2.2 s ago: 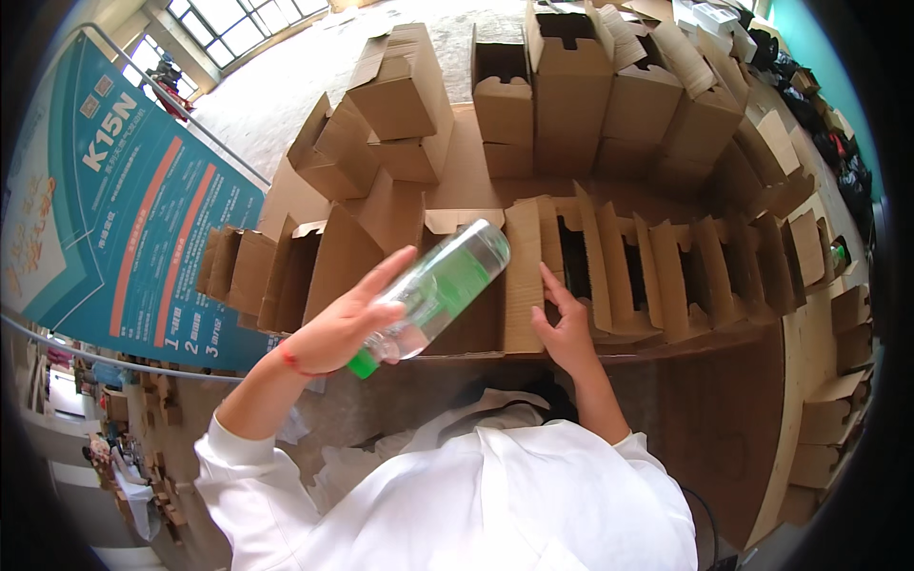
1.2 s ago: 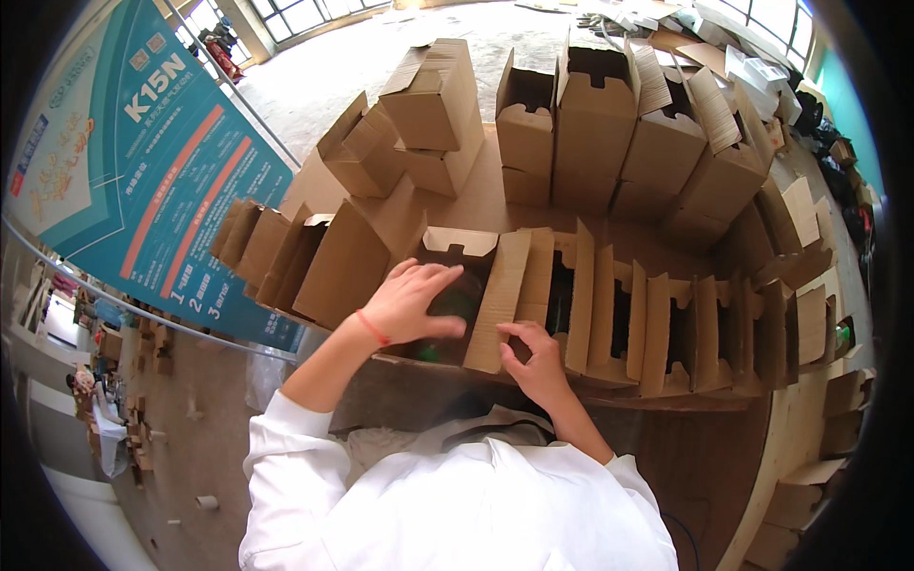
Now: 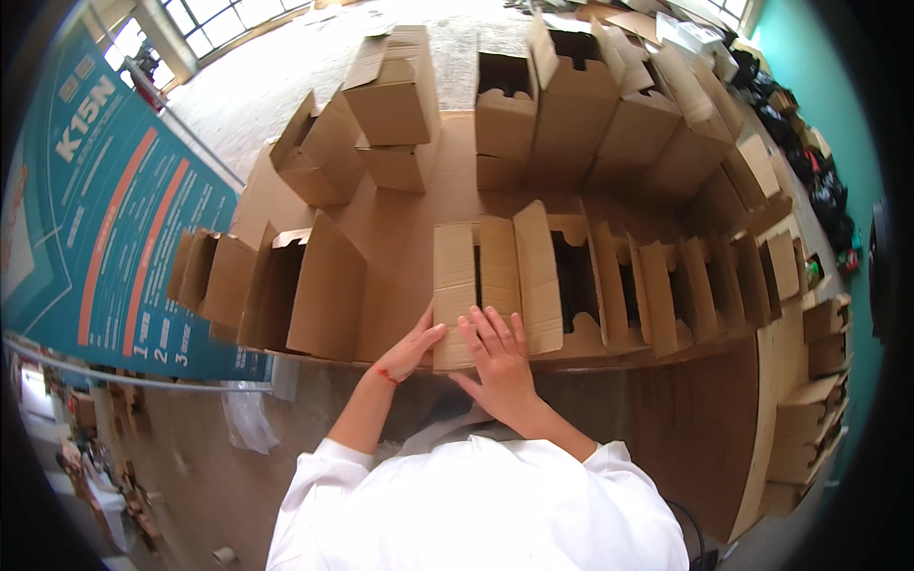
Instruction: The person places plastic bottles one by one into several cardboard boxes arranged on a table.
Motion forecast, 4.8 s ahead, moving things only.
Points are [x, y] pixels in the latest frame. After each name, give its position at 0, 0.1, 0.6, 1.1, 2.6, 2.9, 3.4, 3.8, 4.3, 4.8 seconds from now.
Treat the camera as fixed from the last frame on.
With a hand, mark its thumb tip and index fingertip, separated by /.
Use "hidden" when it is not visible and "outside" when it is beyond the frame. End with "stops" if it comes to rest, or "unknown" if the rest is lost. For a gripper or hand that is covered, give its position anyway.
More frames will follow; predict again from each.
clear plastic bottle with green cap: hidden hidden hidden hidden hidden hidden hidden hidden [209, 273] [310, 331]
small cardboard box: [306, 288] [306, 288] [312, 297] [388, 297] [394, 302] stops
small cardboard box: [230, 281] [230, 281] [230, 281] [230, 281] [213, 284] [246, 267] [239, 265] [248, 289] stops
left hand: [442, 328]/[442, 301] [447, 323]/[445, 296] [332, 324]/[317, 333] [434, 339]/[426, 347] [223, 295]/[228, 291] [257, 289]/[255, 285] [241, 269]/[242, 265] [246, 284]/[253, 291] [185, 267]/[205, 255] [262, 318]/[315, 280]
right hand: [458, 376]/[464, 321] [460, 372]/[467, 317] [464, 372]/[455, 328] [439, 343]/[436, 289] [503, 285]/[504, 277] [508, 284]/[510, 284] [494, 289]/[495, 291] [490, 287]/[492, 290] [483, 292]/[484, 290] [464, 295]/[468, 291]

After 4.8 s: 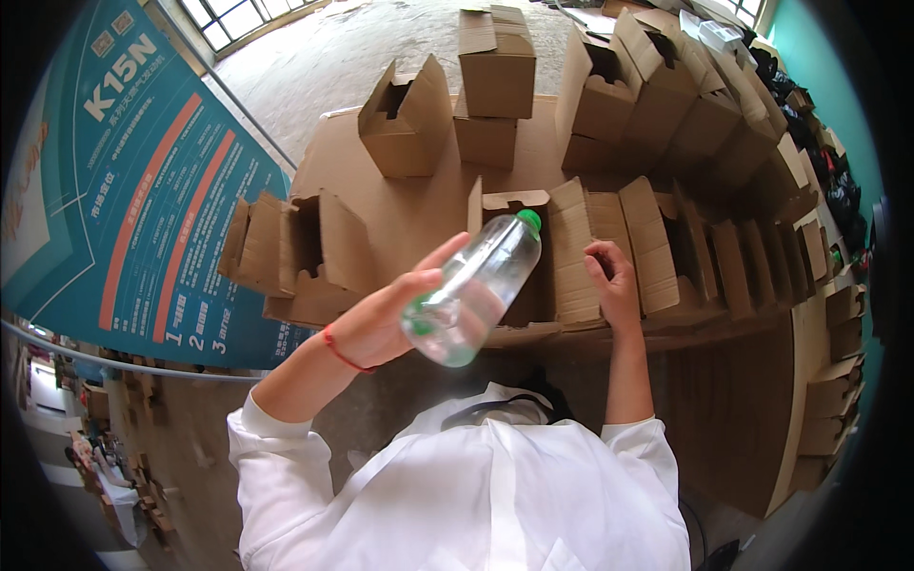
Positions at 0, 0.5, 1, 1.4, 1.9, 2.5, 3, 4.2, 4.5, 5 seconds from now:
clear plastic bottle with green cap: [476, 287] [511, 260] [528, 293] hidden hidden hidden hidden hidden hidden hidden
small cardboard box: [526, 268] [526, 268] [526, 268] [510, 273] [498, 263] [513, 255] [510, 247] stops
small cardboard box: [323, 257] [323, 257] [323, 257] [323, 257] [323, 257] [326, 244] [428, 252] stops
left hand: [434, 270]/[463, 235] [523, 257]/[493, 229] [519, 332]/[528, 263] [507, 292]/[511, 233] [485, 296]/[464, 272] [362, 269]/[325, 253] [442, 316]/[438, 298] [270, 280]/[268, 277] [278, 295]/[275, 292] [266, 261]/[256, 253]
right hand: [586, 258]/[588, 254] [575, 263]/[575, 252] [572, 274]/[570, 255] [541, 289]/[553, 245] [523, 341]/[518, 281] [523, 325]/[513, 278] [416, 282]/[420, 232] [450, 294]/[441, 263] stops

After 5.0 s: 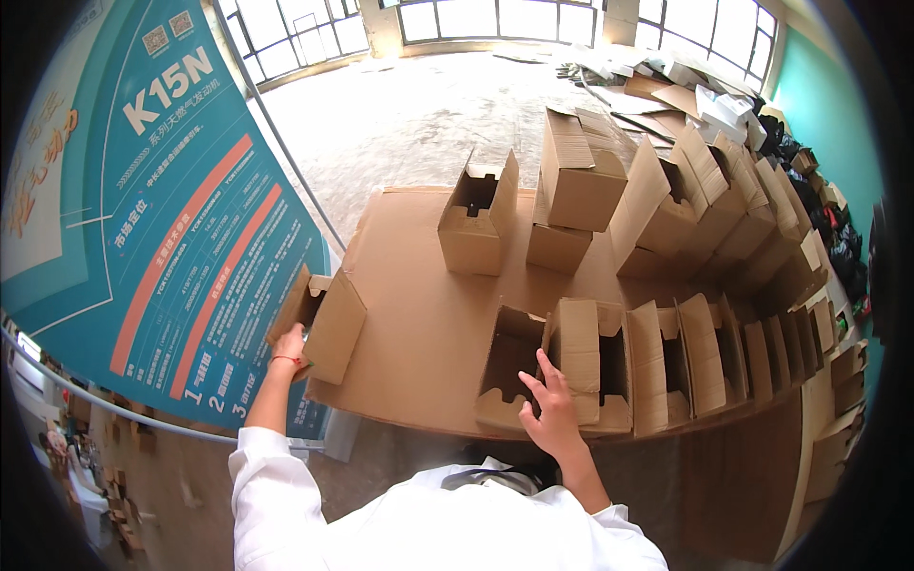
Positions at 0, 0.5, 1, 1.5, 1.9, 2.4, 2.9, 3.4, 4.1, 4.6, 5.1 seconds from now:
clear plastic bottle with green cap: hidden [298, 318] [504, 372] [513, 384] [513, 384] [515, 359] stops
small cardboard box: [514, 365] [512, 366] [519, 350] [519, 363] [518, 363] [521, 356] [519, 338] [519, 351] [527, 345] stops
small cardboard box: [320, 324] [364, 436] stops
left hand: [314, 342]/[301, 329] [264, 324]/[257, 308] [501, 400]/[504, 368] [496, 395]/[483, 355] [500, 410]/[480, 358] [508, 407]/[510, 399] [503, 386]/[514, 357] [495, 395]/[478, 352] [515, 400]/[512, 357] [512, 392]/[501, 351] [521, 395]/[515, 359]
right hand: [528, 406]/[524, 377] [526, 406]/[521, 377] [535, 400]/[541, 361] [532, 402]/[532, 368] [533, 402]/[530, 370] [532, 400]/[531, 366] [521, 397]/[523, 363] [519, 402]/[536, 364] [532, 323]/[532, 300] [514, 341]/[530, 308] [514, 327]/[527, 296]

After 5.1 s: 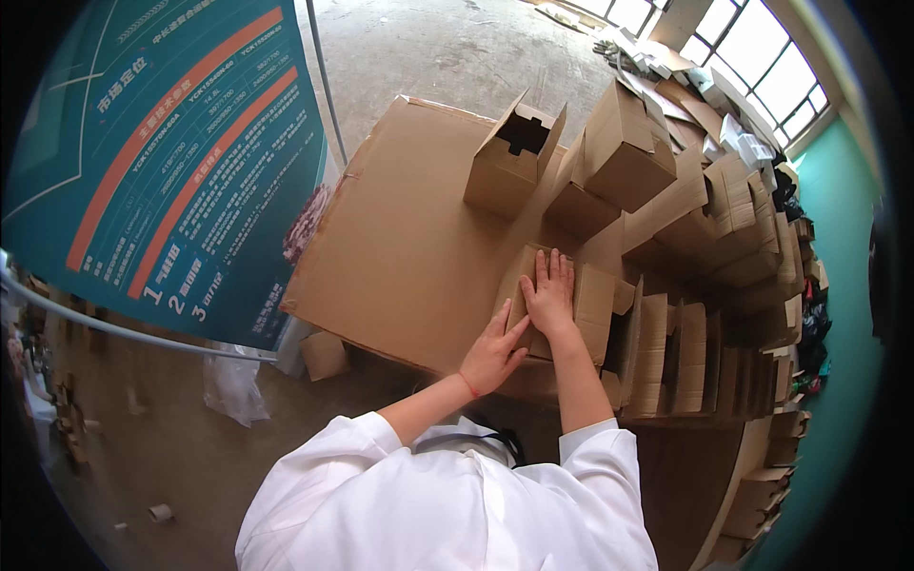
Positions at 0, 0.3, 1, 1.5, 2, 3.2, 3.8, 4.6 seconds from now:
small cardboard box: [324, 355] [324, 355] [324, 355] [323, 353] [334, 354] [333, 256] [351, 254] [309, 236]
left hand: [520, 350]/[525, 312] [435, 379]/[435, 360] [347, 416]/[349, 416] [330, 383]/[322, 384] [337, 375]/[333, 379] [321, 291]/[314, 294] [357, 262]/[346, 266] [267, 234]/[266, 221]
right hand: [523, 279]/[543, 252] [538, 274]/[551, 248] [392, 335]/[395, 303] [391, 336]/[408, 299] [413, 333]/[428, 297] [371, 333]/[376, 302] [360, 320]/[372, 292] [357, 318]/[368, 291]

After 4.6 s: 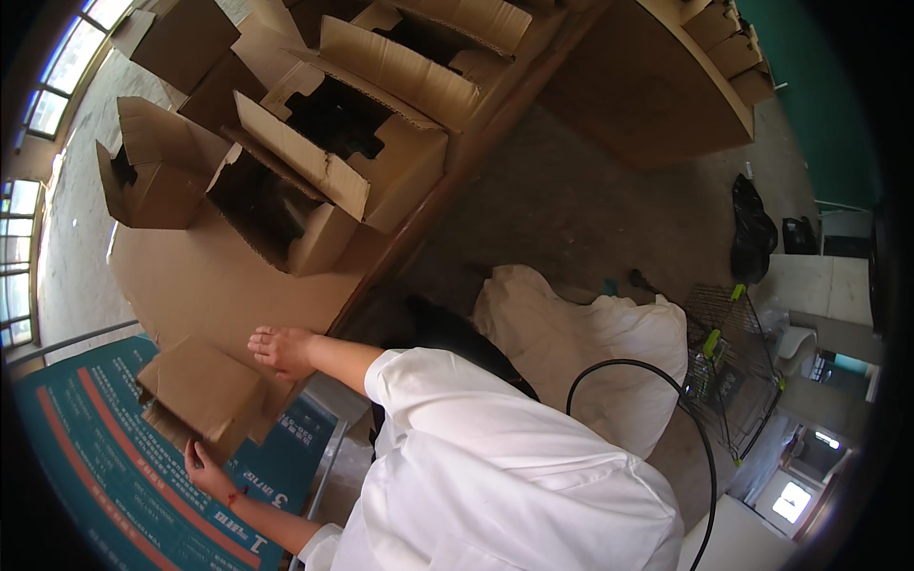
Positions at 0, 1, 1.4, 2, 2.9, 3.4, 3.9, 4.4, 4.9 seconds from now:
clear plastic bottle with green cap: [283, 211] hidden hidden hidden hidden hidden hidden hidden [216, 206]
small cardboard box: [278, 207] [278, 207] [278, 207] [278, 207] [278, 207] [278, 207] [300, 178] [307, 175] [282, 199]
small cardboard box: [204, 395] [190, 388] [190, 382] [207, 366] [219, 348] [170, 395] stops
left hand: [196, 442]/[188, 437] [205, 410]/[191, 400] [226, 391]/[194, 387] [227, 397]/[197, 379] [234, 395]/[198, 378] [200, 361]/[167, 347] [336, 227]/[277, 211] [349, 209]/[290, 192] [330, 230]/[290, 210]
right hand: [281, 373]/[257, 354] [244, 423]/[246, 414] [234, 404]/[231, 402] [251, 360]/[221, 325] [195, 276]/[171, 254] [332, 198]/[328, 181] [313, 188]/[321, 190] [325, 157]/[330, 161] [221, 159]/[236, 190]

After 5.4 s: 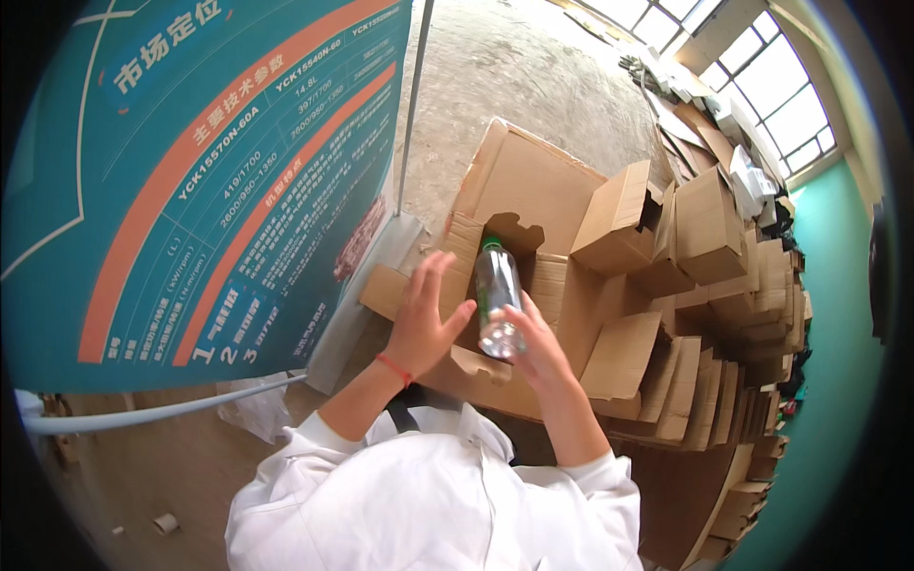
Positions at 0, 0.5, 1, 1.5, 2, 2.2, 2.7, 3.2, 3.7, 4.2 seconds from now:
clear plastic bottle with green cap: [498, 297] [475, 297] hidden hidden hidden hidden hidden hidden hidden hidden
small cardboard box: [624, 364] [624, 364] [624, 364] [624, 364] [624, 364] [627, 363] [555, 314] [552, 329] [551, 325] [550, 319]
small cardboard box: [507, 293] [494, 299] [498, 284] [480, 291] [493, 288] [491, 292] [490, 284] [486, 286] [478, 282] [478, 282]
left hand: [468, 306]/[455, 268] [453, 302]/[437, 254] [485, 345]/[478, 271] [472, 336]/[490, 283] [515, 319]/[521, 283] [511, 321]/[519, 286] [540, 310]/[524, 275] [518, 308]/[527, 274] [523, 391]/[533, 329] [519, 386]/[514, 358]
right hand: [508, 310]/[515, 292] [472, 369]/[481, 312] [503, 270]/[520, 231] [528, 319]/[533, 288] [533, 325]/[533, 303] [628, 355]/[657, 343] [522, 325]/[526, 321] [519, 387]/[519, 395] [551, 316]/[572, 267] [691, 386]/[688, 378]

